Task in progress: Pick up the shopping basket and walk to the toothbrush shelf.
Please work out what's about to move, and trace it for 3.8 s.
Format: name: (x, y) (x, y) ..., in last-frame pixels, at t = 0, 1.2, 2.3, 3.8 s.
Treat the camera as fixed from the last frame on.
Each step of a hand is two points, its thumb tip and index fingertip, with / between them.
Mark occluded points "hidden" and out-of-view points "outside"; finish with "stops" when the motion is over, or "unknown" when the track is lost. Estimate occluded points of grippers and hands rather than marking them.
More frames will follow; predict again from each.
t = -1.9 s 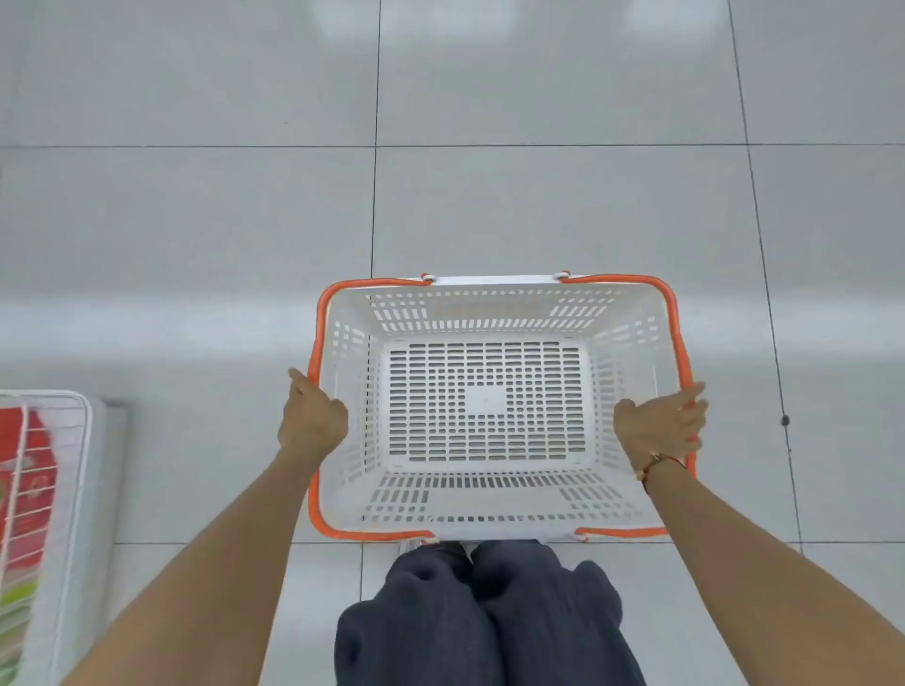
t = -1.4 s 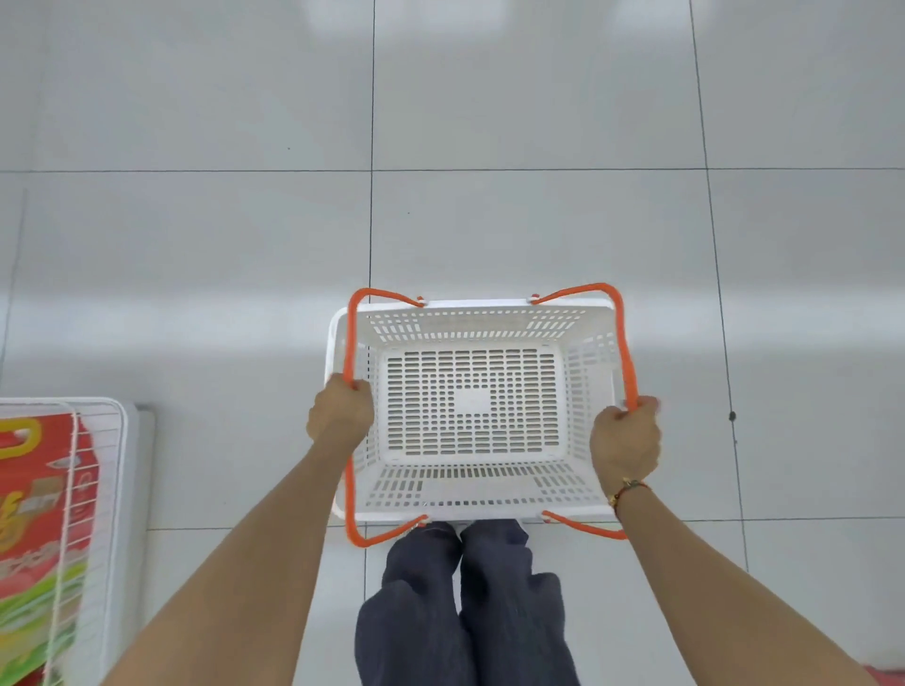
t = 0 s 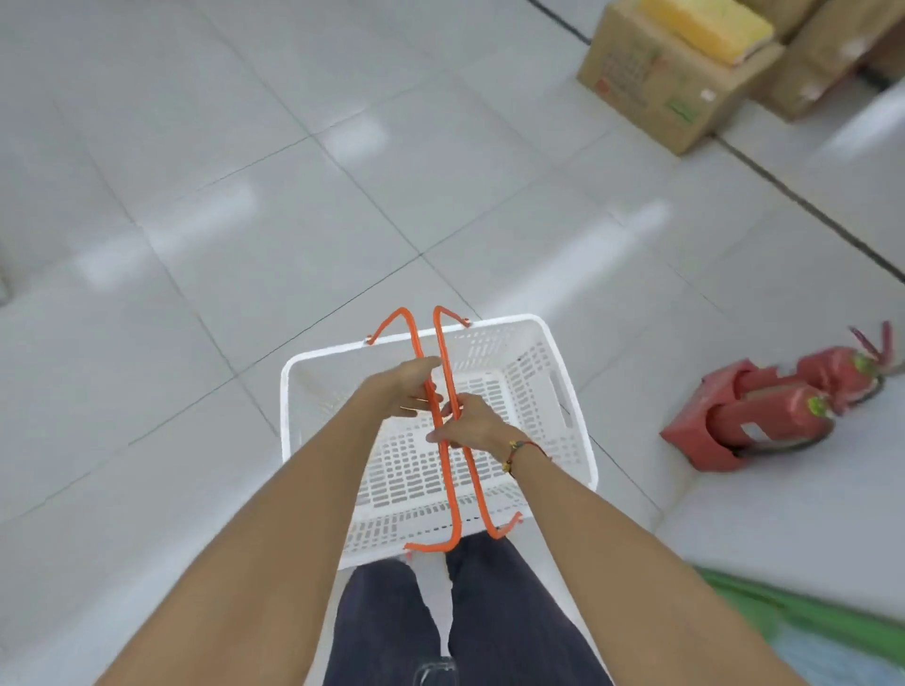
white shopping basket with orange handles: (431, 441) outside outside outside
left hand: (443, 360)/(441, 391) outside outside outside
right hand: (424, 440)/(440, 418) outside outside outside

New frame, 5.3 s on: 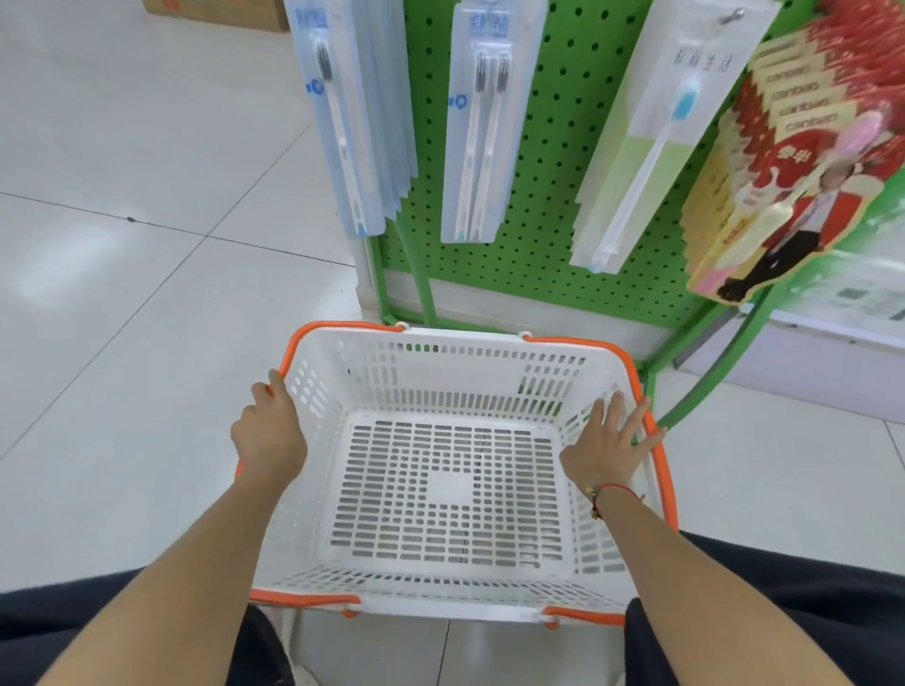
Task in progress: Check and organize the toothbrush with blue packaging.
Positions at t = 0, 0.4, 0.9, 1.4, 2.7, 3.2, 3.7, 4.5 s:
white shopping basket with orange handles: (452, 478) (435, 459) stops
toothbrush in light blue pack: hidden hidden (324, 108) (330, 113) (400, 265) (417, 296) (401, 261) (409, 266)
left hand: (278, 432)/(266, 374) (300, 319)/(287, 300) (282, 114)/(266, 59) (300, 81)/(294, 47) (373, 188)/(386, 191) (395, 202)/(401, 205) (354, 193)/(363, 185) (356, 196)/(363, 183)
right hand: (572, 445)/(602, 401) (517, 377)/(525, 398) (344, 84)/(354, 30) (340, 42)/(350, 45) (405, 146)/(409, 158) (435, 171)/(431, 189) (415, 278)/(404, 208) (445, 319)/(420, 239)

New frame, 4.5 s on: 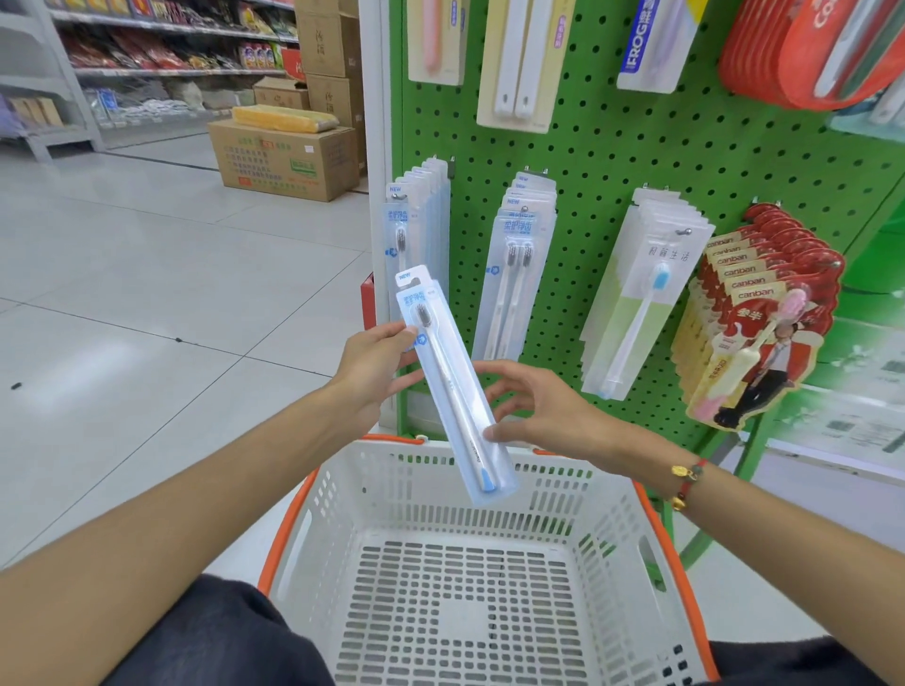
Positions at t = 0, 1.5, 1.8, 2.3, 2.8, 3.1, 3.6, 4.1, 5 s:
toothbrush in light blue pack: (454, 386) (483, 369) (493, 423) (494, 404) (456, 374) (450, 371) (436, 325) (426, 278) (397, 261)
left hand: (415, 332)/(418, 322) (471, 349)/(487, 333) (493, 387)/(513, 378) (477, 372)/(494, 359) (427, 340)/(438, 337) (455, 334)/(437, 340) (445, 297)/(410, 293) (376, 210)/(371, 198) (396, 178)/(391, 168)
right hand: (483, 432)/(463, 366) (470, 431)/(496, 376) (508, 340)/(524, 348) (497, 374)/(504, 340) (453, 444)/(457, 357) (475, 435)/(442, 368) (468, 235)/(466, 228) (440, 193)/(433, 162) (408, 192)/(401, 190)

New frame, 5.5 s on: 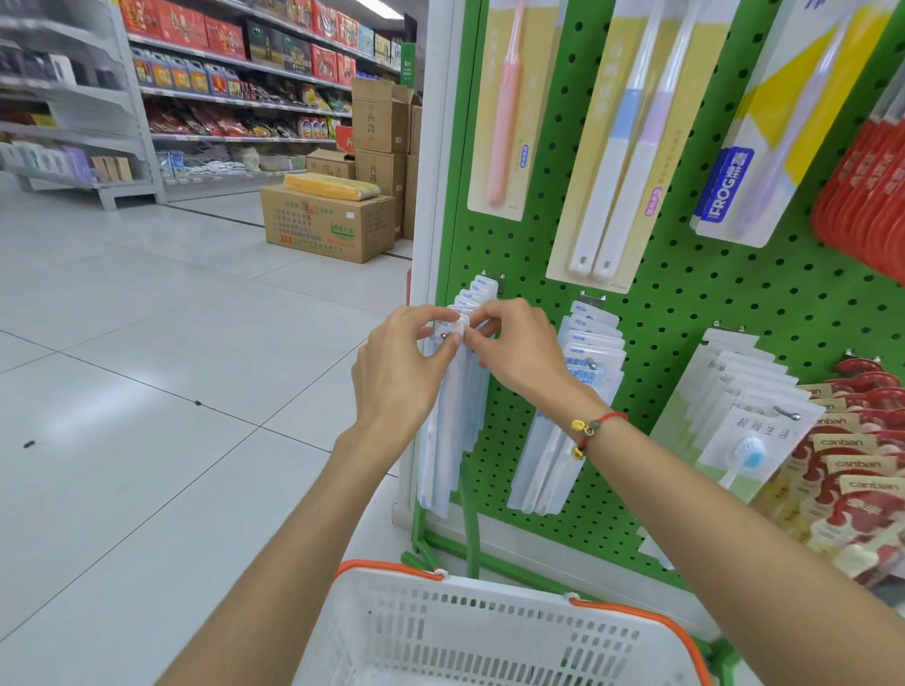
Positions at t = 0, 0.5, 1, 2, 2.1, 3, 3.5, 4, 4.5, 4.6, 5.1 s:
toothbrush in light blue pack: hidden (479, 423) (510, 486) (537, 586) (543, 580) (518, 563) (532, 617) (538, 598) (526, 606) (525, 608) (512, 533)
left hand: (457, 324)/(457, 315) (456, 330)/(457, 316) (458, 369)/(436, 321) (530, 524)/(553, 528) (527, 515)/(552, 521) (493, 511)/(515, 510) (536, 562)/(534, 531) (540, 589)/(566, 553) (539, 588)/(559, 562) (538, 582)/(563, 567) (488, 512)/(504, 489)
right hand: (458, 323)/(459, 328) (495, 340)/(491, 334) (533, 391)/(526, 383) (560, 500)/(550, 482) (555, 509)/(555, 473) (533, 597)/(536, 559) (571, 530)/(581, 525) (550, 537)/(569, 520) (572, 520)/(578, 533) (572, 520)/(577, 535) (525, 589)/(529, 505)

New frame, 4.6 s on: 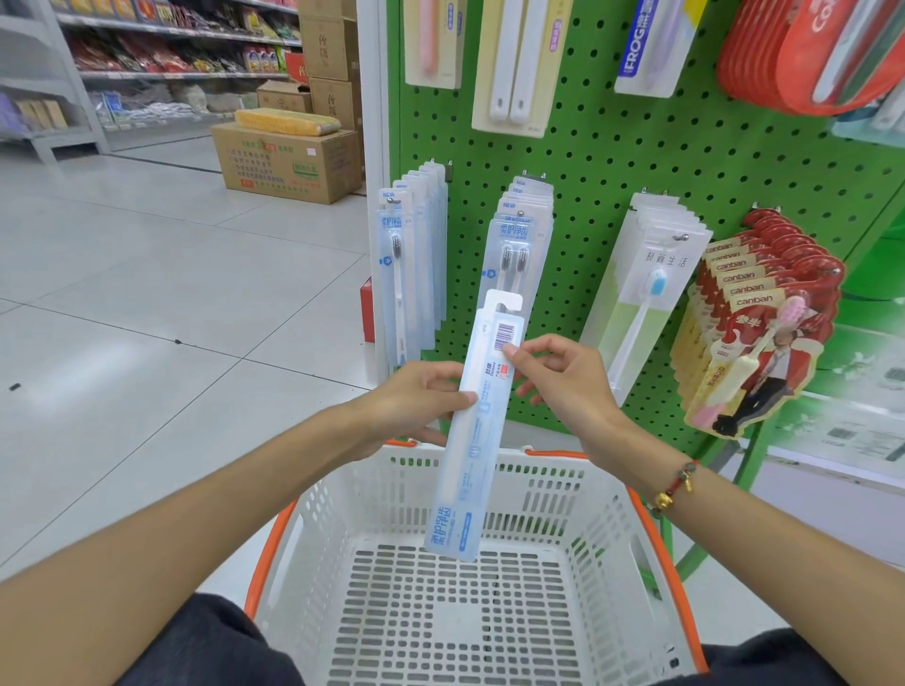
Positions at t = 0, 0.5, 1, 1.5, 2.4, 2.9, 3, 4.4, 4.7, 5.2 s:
toothbrush in light blue pack: (474, 424) (462, 371) (456, 369) (467, 372) (460, 358) (451, 308) (456, 297) (451, 271) (437, 267) (426, 274)
left hand: (478, 392)/(498, 378) (436, 345)/(451, 331) (434, 346)/(441, 332) (461, 326)/(457, 332) (448, 336)/(448, 328) (398, 271)/(396, 233) (374, 229)/(369, 197) (384, 187)/(400, 193) stops
right hand: (506, 344)/(511, 358) (469, 399)/(470, 338) (466, 435)/(470, 356) (467, 435)/(465, 373) (494, 323)/(486, 295) (450, 227)/(450, 192) (450, 217)/(445, 172) (440, 196)/(416, 177) (427, 197)/(405, 178) (430, 182)/(406, 168)

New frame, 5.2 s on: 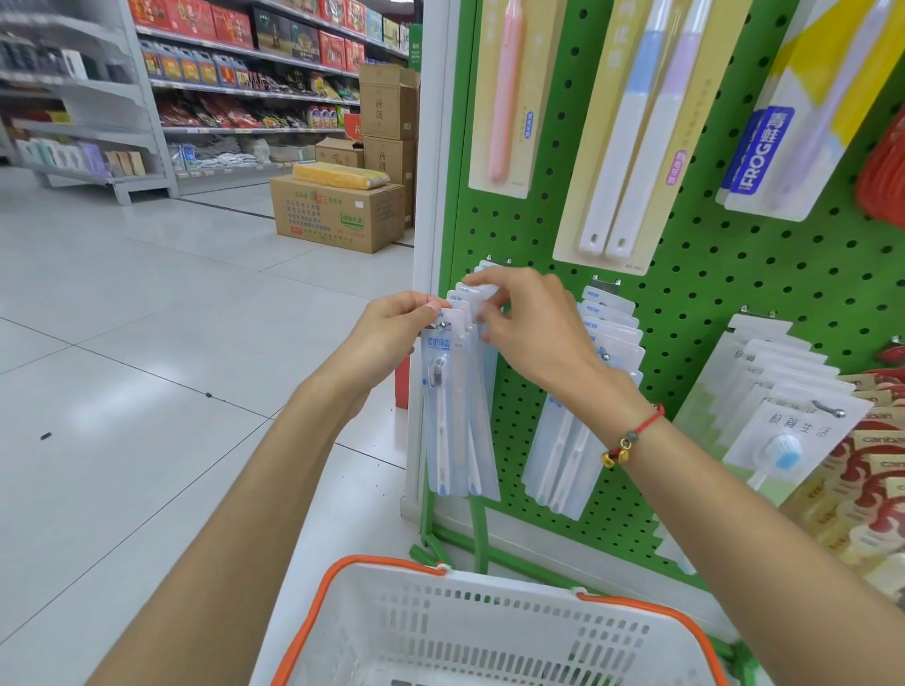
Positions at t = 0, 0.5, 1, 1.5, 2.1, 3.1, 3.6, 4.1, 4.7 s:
toothbrush in light blue pack: (444, 402) (440, 396) (442, 399) (447, 420) stops
pink-tipped toothbrush in light blue pack: hidden hidden (493, 399) (489, 450) (531, 650) (510, 531) (469, 529) (516, 567) (512, 561)
left hand: (438, 300)/(456, 310) (437, 295)/(453, 290) (444, 300)/(451, 291) (425, 334)/(432, 305) (520, 540)/(534, 547) (473, 492)/(476, 470) (429, 484)/(434, 462) (489, 514)/(493, 490) (516, 520)/(523, 516)
right hand: (490, 298)/(462, 279) (468, 298)/(467, 300) (506, 299)/(493, 296) (521, 351)/(506, 347) (559, 486)/(553, 471) (532, 575)/(522, 496) (542, 668)/(501, 537) (522, 589)/(523, 520) (495, 611)/(498, 495)

